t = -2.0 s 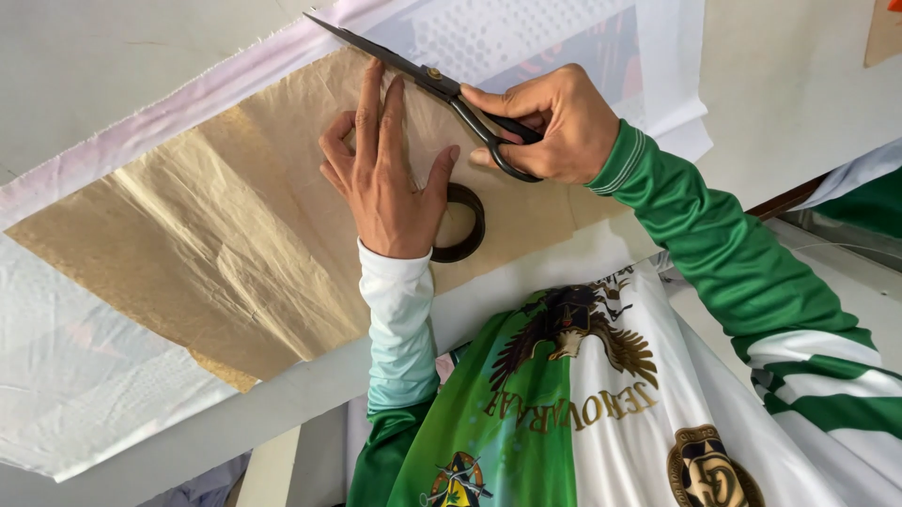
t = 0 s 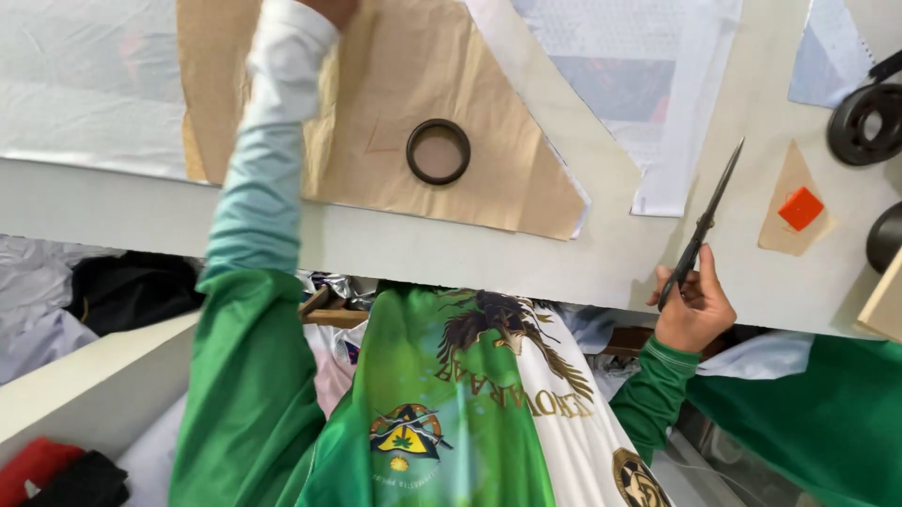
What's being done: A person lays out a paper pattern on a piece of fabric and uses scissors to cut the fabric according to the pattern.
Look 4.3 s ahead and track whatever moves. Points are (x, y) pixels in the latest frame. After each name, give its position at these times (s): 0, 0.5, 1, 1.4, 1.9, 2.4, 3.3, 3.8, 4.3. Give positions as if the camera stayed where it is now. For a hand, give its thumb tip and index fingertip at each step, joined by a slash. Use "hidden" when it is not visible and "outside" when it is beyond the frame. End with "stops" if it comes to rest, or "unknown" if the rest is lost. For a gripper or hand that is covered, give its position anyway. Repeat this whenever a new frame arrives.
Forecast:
black scissors: (702, 228) (602, 228) (537, 243) (568, 129) (565, 75) (562, 76) outside outside outside
brown paper pattern: hidden hidden (339, 104) (319, 108) (363, 166) (368, 165) (385, 172) (376, 180) (375, 171)
right hand: (661, 268)/(706, 248) (571, 270)/(611, 252) (513, 286)/(553, 263) (570, 194)/(589, 152) (593, 127)/(589, 91) (590, 127)/(587, 89) outside outside outside

